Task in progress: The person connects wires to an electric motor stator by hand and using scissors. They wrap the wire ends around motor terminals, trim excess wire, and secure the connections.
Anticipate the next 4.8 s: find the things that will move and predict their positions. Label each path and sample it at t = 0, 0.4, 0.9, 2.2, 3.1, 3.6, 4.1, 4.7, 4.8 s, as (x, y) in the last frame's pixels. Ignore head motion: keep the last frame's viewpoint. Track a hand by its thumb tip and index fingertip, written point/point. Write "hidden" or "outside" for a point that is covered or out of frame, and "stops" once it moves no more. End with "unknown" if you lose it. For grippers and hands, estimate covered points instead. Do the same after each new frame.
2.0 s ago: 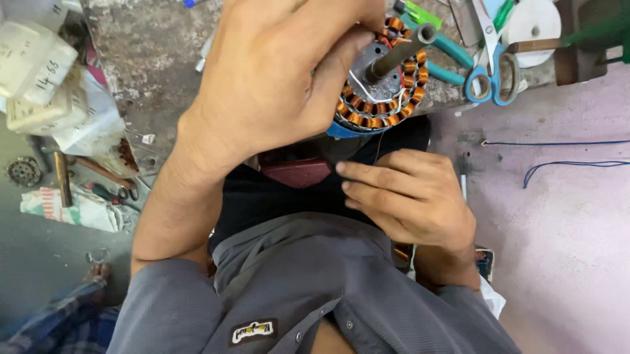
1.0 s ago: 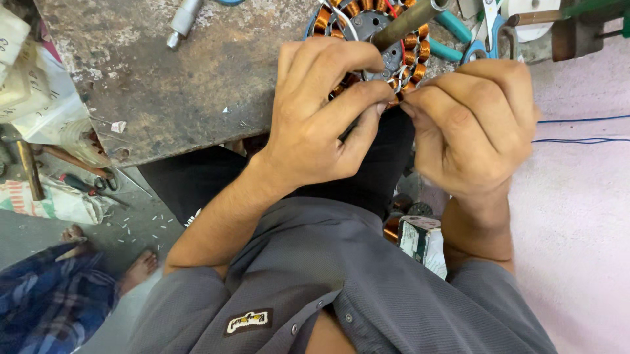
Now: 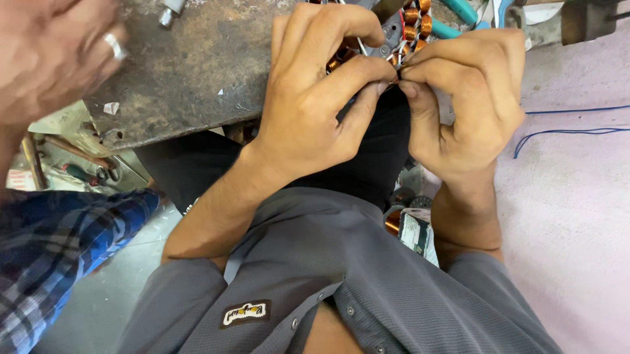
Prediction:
thin copper wire: (399, 81) (418, 71) (394, 74) (402, 58) (404, 48) (396, 73) (398, 71) (400, 82) (405, 75)
left hand: (378, 87)/(386, 73) (378, 74)/(376, 64) (382, 73)/(381, 61) (377, 70)/(380, 56) (380, 74)/(382, 60) (375, 75)/(375, 56) (370, 77)/(375, 60) (371, 82)/(377, 62) (371, 83)/(381, 60)
right hand: (397, 65)/(413, 66) (432, 69)/(454, 55) (382, 83)/(409, 60) (413, 62)/(420, 54) (420, 57)/(431, 50) (421, 98)/(405, 82) (427, 95)/(411, 78) (417, 93)/(421, 78) (418, 85)/(427, 79)

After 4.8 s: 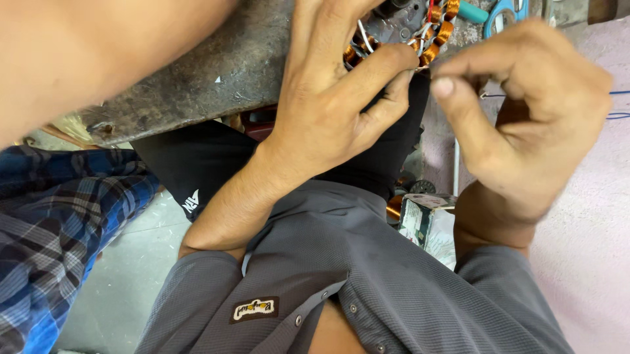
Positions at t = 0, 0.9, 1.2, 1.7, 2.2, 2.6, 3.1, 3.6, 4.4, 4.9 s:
copper-wound motor stator with shaft: (400, 15) (400, 32) (400, 32) (394, 35) (399, 36) (401, 35) (400, 41) (383, 12) (379, 12) (387, 12)
thin copper wire: (427, 72) (427, 64) (417, 98) (419, 90) (428, 85) (432, 70) (419, 103) (415, 94) (394, 90) (418, 65)
left hand: (388, 79)/(403, 55) (391, 84)/(411, 67) (390, 88)/(408, 68) (383, 90)/(405, 63) (389, 92)/(409, 66) (393, 91)/(412, 68) (397, 97)/(411, 77) (391, 87)/(403, 68) (378, 75)/(400, 54) (391, 79)/(405, 67)
right hand: (442, 83)/(453, 77) (456, 72)/(454, 66) (431, 108)/(438, 112) (439, 105)/(438, 98) (443, 89)/(448, 91) (462, 78)/(459, 70) (431, 114)/(438, 115) (422, 97)/(429, 90) (397, 90)/(406, 87) (425, 65)/(437, 53)

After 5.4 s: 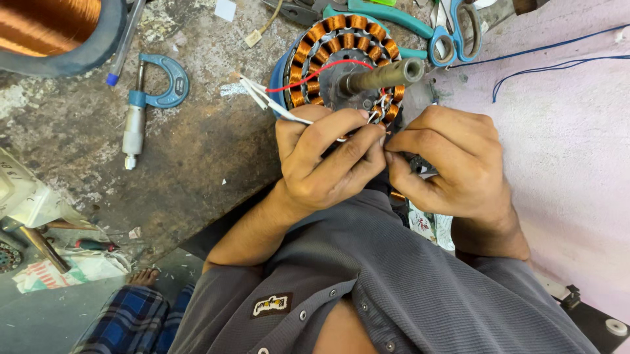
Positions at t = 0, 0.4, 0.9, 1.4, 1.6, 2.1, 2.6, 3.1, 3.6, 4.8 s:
copper-wound motor stator with shaft: (345, 78) (349, 84) (354, 81) (354, 81) (353, 79) (352, 79) (353, 78) (353, 81) (355, 84) (363, 91)
blue-handled scissors: (449, 17) (449, 17) (449, 17) (449, 17) (449, 17) (449, 17) (449, 17) (449, 17) (449, 17) outside
thin copper wire: (385, 144) (391, 120) (393, 145) (393, 142) (396, 130) (394, 135) (392, 140) (391, 144) (397, 133) hidden
left hand: (375, 131)/(377, 125) (378, 139)/(383, 134) (380, 137)/(387, 132) (380, 136)/(386, 132) (380, 137)/(386, 132) (380, 134)/(387, 131) (380, 134)/(386, 130) (379, 133)/(386, 132) (380, 133)/(387, 132) (393, 140)/(396, 133)
right hand: (390, 149)/(395, 143) (399, 119)/(409, 117) (401, 144)/(408, 139) (399, 143)/(408, 138) (407, 133)/(416, 127) (403, 136)/(414, 131) (401, 140)/(411, 134) (399, 145)/(411, 138) (401, 134)/(414, 130) (471, 47)/(489, 18)

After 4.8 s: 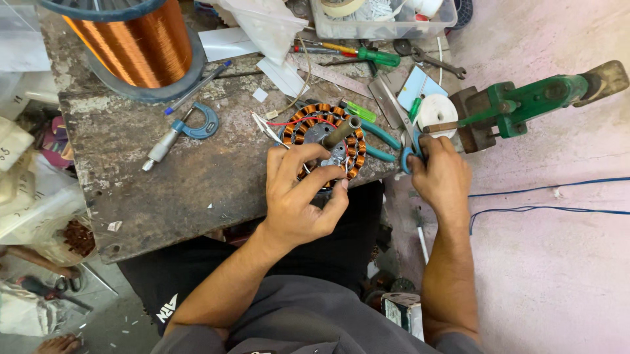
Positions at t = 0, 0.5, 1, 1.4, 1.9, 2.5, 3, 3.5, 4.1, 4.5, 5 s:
blue-handled scissors: (408, 130) (411, 249) (365, 256) (362, 251) (370, 250) (403, 133) (400, 115) stops
left hand: (341, 183)/(341, 173) (340, 179)/(338, 168) (342, 177)/(345, 168) (341, 178)/(343, 168) (340, 178)/(343, 167) (329, 181)/(329, 170) (325, 182)/(324, 169) (329, 184)/(327, 171) (328, 182)/(326, 169) (331, 182)/(330, 169) (333, 183)/(331, 170)
right hand: (412, 160)/(422, 144) (434, 298)/(399, 287) (404, 288)/(369, 290) (393, 286)/(361, 282) (395, 284)/(368, 274) (407, 157)/(409, 148) (354, 183)/(339, 172) (353, 177)/(354, 170) (353, 176)/(356, 173) (355, 177)/(348, 175) (352, 184)/(355, 175)

